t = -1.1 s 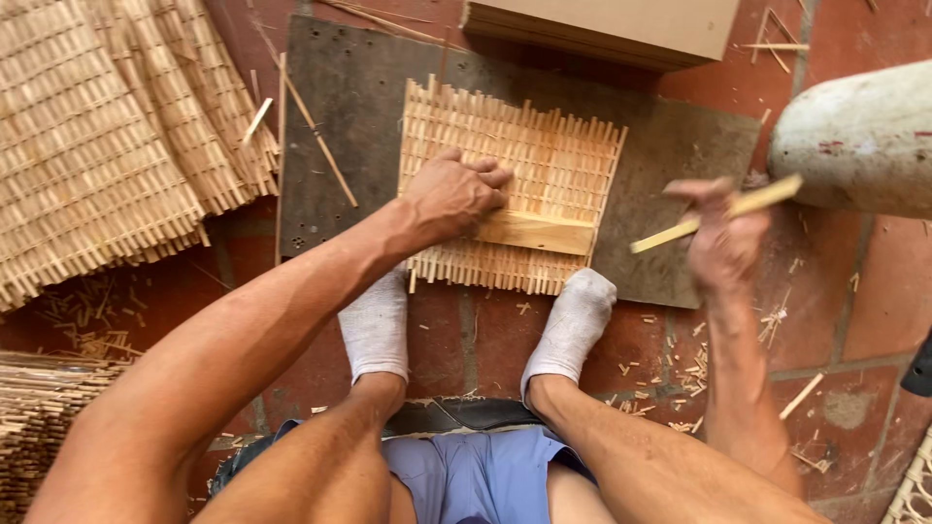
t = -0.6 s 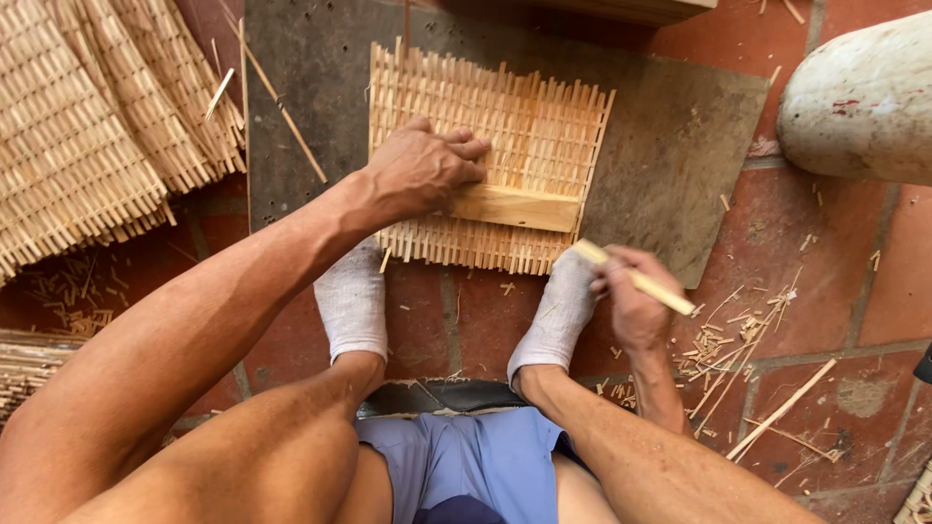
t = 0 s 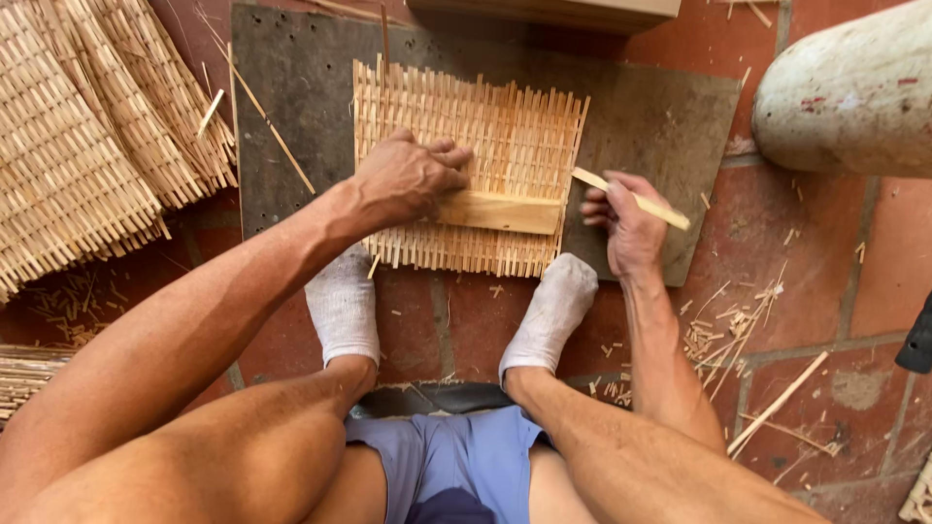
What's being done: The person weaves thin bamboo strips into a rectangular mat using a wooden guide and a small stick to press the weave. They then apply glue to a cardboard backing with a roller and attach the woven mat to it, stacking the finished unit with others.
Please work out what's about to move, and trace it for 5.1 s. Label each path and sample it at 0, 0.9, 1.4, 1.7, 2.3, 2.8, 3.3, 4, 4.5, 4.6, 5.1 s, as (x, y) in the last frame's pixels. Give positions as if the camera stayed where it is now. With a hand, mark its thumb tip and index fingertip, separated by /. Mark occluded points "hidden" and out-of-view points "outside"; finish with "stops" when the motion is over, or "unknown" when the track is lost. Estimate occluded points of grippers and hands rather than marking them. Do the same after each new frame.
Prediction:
small flat bamboo stick: (631, 198) (571, 263) (546, 267) (545, 269) (536, 254) (539, 255) (518, 243) (492, 242) (473, 237) (477, 239) (580, 261)
left hand: (448, 204)/(450, 192) (443, 183)/(454, 192) (442, 186)/(464, 189) (453, 188)/(466, 190) (454, 179)/(464, 187) (451, 178)/(455, 190) (451, 176)/(456, 191) (462, 172)/(472, 177) (468, 178)/(480, 170) (465, 189)/(470, 184) (454, 195)/(456, 193)
right hand: (626, 184)/(616, 175) (544, 257)/(542, 258) (520, 258)/(520, 263) (518, 256)/(516, 264) (506, 244)/(503, 251) (504, 245)/(502, 252) (491, 237)/(488, 243) (467, 235)/(467, 243) (454, 231)/(458, 239) (449, 234)/(453, 241) (560, 254)/(557, 262)

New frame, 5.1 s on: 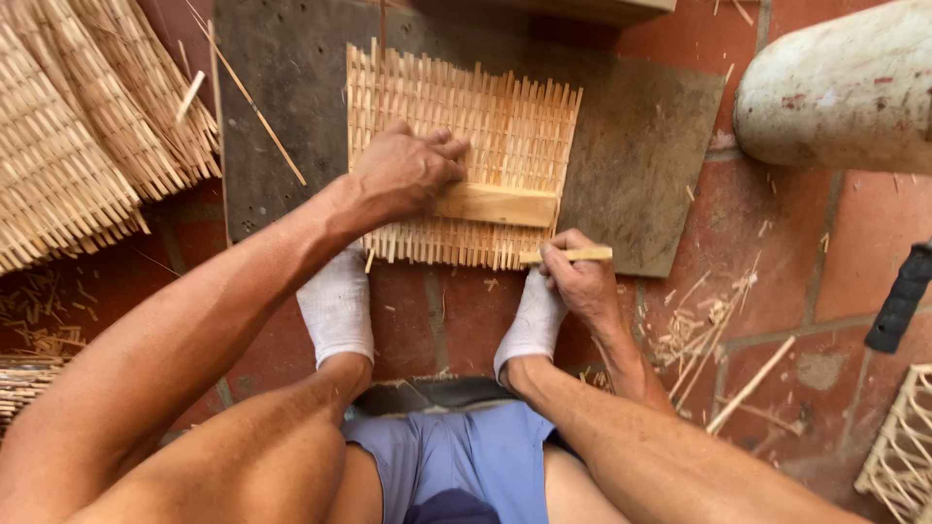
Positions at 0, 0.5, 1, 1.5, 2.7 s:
small flat bamboo stick: (568, 255) (557, 124) (520, 110) (480, 93) (450, 71)
left hand: (444, 190)/(445, 188) (454, 205)/(476, 171) (457, 199)/(471, 160) (455, 182)/(478, 152) (457, 170)/(470, 161)
right hand: (549, 248)/(546, 256) (536, 108)/(530, 100) (498, 96)/(491, 93) (462, 82)/(455, 80) (441, 66)/(433, 67)

